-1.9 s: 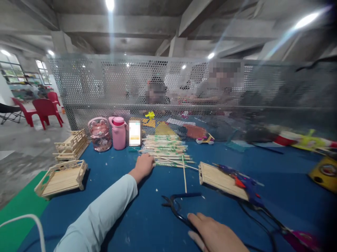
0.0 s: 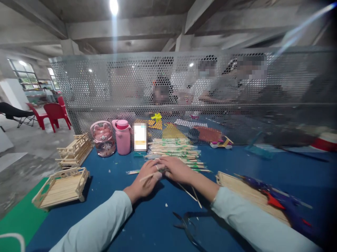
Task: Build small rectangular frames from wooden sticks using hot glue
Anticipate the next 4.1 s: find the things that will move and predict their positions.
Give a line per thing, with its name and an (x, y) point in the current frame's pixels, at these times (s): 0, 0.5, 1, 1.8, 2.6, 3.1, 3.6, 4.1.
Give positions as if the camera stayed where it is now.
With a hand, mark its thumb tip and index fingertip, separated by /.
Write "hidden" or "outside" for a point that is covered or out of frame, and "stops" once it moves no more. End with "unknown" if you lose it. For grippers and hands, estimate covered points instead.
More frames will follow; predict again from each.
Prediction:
bunch of wooden chopsticks: (154, 174) (134, 154) outside outside hidden hidden (56, 229) (112, 204)
wrapped pair of chopsticks: (136, 172) (136, 172) (136, 172) (136, 172) (136, 172) (136, 172) (127, 191) (132, 176)
clear plastic chopstick wrapper: hidden hidden (116, 166) outside hidden hidden hidden hidden
left hand: (184, 174)/(188, 167) (166, 148)/(171, 151) (67, 155)/(81, 166) (125, 206)/outside unknown
right hand: (188, 171)/(183, 168) (178, 173)/(177, 166) (166, 185)/(167, 187) outside unknown

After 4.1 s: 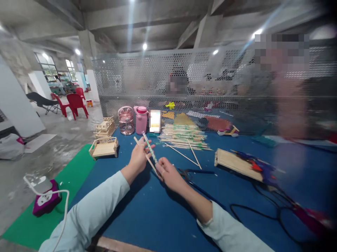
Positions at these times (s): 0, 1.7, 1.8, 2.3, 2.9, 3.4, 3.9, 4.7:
bunch of wooden chopsticks: (147, 158) (162, 176) (159, 171) (150, 155) (154, 152) (161, 161) (157, 153) (157, 156)
wrapped pair of chopsticks: (152, 153) (181, 175) (183, 179) hidden hidden hidden hidden hidden
single wooden stick: (182, 154) (182, 154) (182, 154) (182, 154) (182, 154) (173, 143) hidden hidden
left hand: (166, 139)/(166, 139) (200, 172)/(196, 182) (196, 171)/(191, 182) (182, 151)/(185, 156) (182, 143)/(183, 144) (182, 148)/(185, 151) (177, 143)/(179, 148) (177, 144)/(179, 149)
right hand: (181, 162)/(181, 166) (198, 144)/(194, 149) (201, 146)/(199, 153) (194, 169)/(191, 159) (223, 181)/(226, 178) (196, 158)/(197, 157) (208, 150)/(198, 136) (217, 143)/(213, 142)

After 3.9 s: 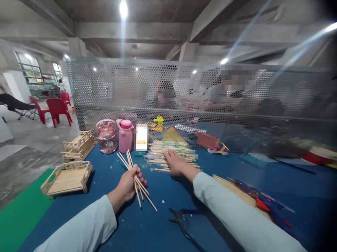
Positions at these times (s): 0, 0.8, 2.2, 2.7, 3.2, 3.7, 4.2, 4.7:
scissors with red and yellow handles: hidden hidden hidden (183, 160) (181, 160) (179, 160) (178, 160) (177, 156)
bunch of wooden chopsticks: (135, 179) (135, 183) (128, 178) (127, 176) (154, 163) (143, 173) stops
bundle of translucent glue sticks: hidden hidden (175, 159) (186, 131) (141, 190) (138, 197) (140, 201) (140, 201)
pile of wrapped chopsticks: (172, 155) (169, 154) (178, 170) (176, 167) stops
left hand: (161, 164)/(163, 171) (161, 166)/(163, 171) (162, 163)/(156, 168) (163, 160)/(157, 166) (183, 182)/(182, 177) (174, 181)/(168, 188) (169, 183)/(168, 185) (170, 184)/(168, 184)
right hand: (197, 171)/(186, 153) (206, 161)/(202, 160) (183, 165)/(182, 161) (200, 128)/(200, 131) unknown

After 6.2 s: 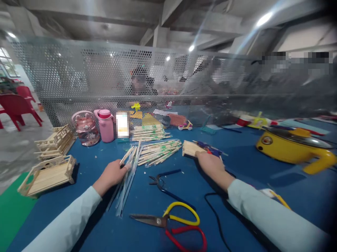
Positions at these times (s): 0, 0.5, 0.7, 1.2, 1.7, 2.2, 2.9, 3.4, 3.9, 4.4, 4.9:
bunch of wooden chopsticks: (124, 160) (129, 167) (127, 168) (126, 172) (127, 176) (125, 177) (123, 164) (120, 155) (138, 151) (122, 152) (111, 164)
bundle of translucent glue sticks: (126, 179) (123, 177) (121, 178) (121, 181) (122, 181) (120, 181) (116, 174) (119, 156) (156, 146) (154, 151) (155, 150)
pile of wrapped chopsticks: (155, 145) (154, 138) (154, 134) (158, 143) (160, 144) (160, 144) (160, 142) (157, 137) (151, 137) stops
flat wooden stick panel: (198, 150) (205, 151) (205, 151) (205, 151) (205, 151) (205, 151) (205, 151) (205, 151) (199, 150) (201, 153) (201, 153)
left hand: (154, 165)/(149, 170) (149, 172)/(147, 170) (147, 174)/(146, 171) (146, 177)/(144, 174) (141, 182)/(142, 176) (141, 182)/(142, 179) (143, 168)/(143, 167) (140, 162)/(139, 158) (174, 153)/(172, 147) (149, 158)/(147, 155) (142, 143)/(144, 149)
right hand: (226, 159)/(221, 158) (177, 147)/(174, 142) (174, 141)/(173, 137) (174, 142)/(174, 140) (171, 142)/(171, 139) (171, 143)/(171, 140) (182, 163)/(176, 153) (165, 153)/(162, 141) (202, 139)/(204, 138) (176, 152)/(173, 144) (171, 139)/(170, 135)

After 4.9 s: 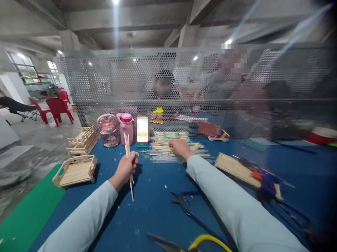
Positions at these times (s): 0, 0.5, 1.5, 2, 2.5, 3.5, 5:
bunch of wooden chopsticks: (130, 167) (131, 164) (130, 191) (84, 153) (138, 168) (144, 205) (144, 200)
wrapped pair of chopsticks: (170, 144) (167, 137) (143, 182) hidden hidden hidden hidden
clear plastic chopstick wrapper: hidden hidden (146, 190) (205, 194) hidden hidden hidden
left hand: (160, 149)/(162, 155) (165, 147)/(167, 150) (179, 178)/(180, 175) (126, 143)/(136, 151) (167, 176)/(169, 182) (171, 217)/(170, 196) (173, 213)/(170, 189)
right hand: (191, 147)/(191, 143) (190, 137)/(186, 134) (178, 192)/(182, 204) (258, 242)/(251, 251) outside (183, 214)/(181, 209) (203, 195)/(203, 176)

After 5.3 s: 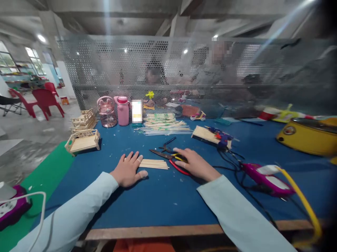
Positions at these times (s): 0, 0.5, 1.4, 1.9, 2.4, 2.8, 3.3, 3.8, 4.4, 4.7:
black pliers: (168, 146) (168, 146) (179, 148) (178, 136) (166, 143) stops
scissors with red and yellow handles: (174, 158) (176, 163) hidden hidden (224, 173) stops
right hand: (199, 161)/(196, 152) (205, 164)/(201, 154) (220, 154)/(213, 151) (204, 142)/(199, 141) (182, 157)/(182, 146) (173, 166)/(175, 151) (175, 168)/(177, 147) (197, 159)/(196, 161) (195, 164)/(195, 166) (193, 161)/(192, 160)

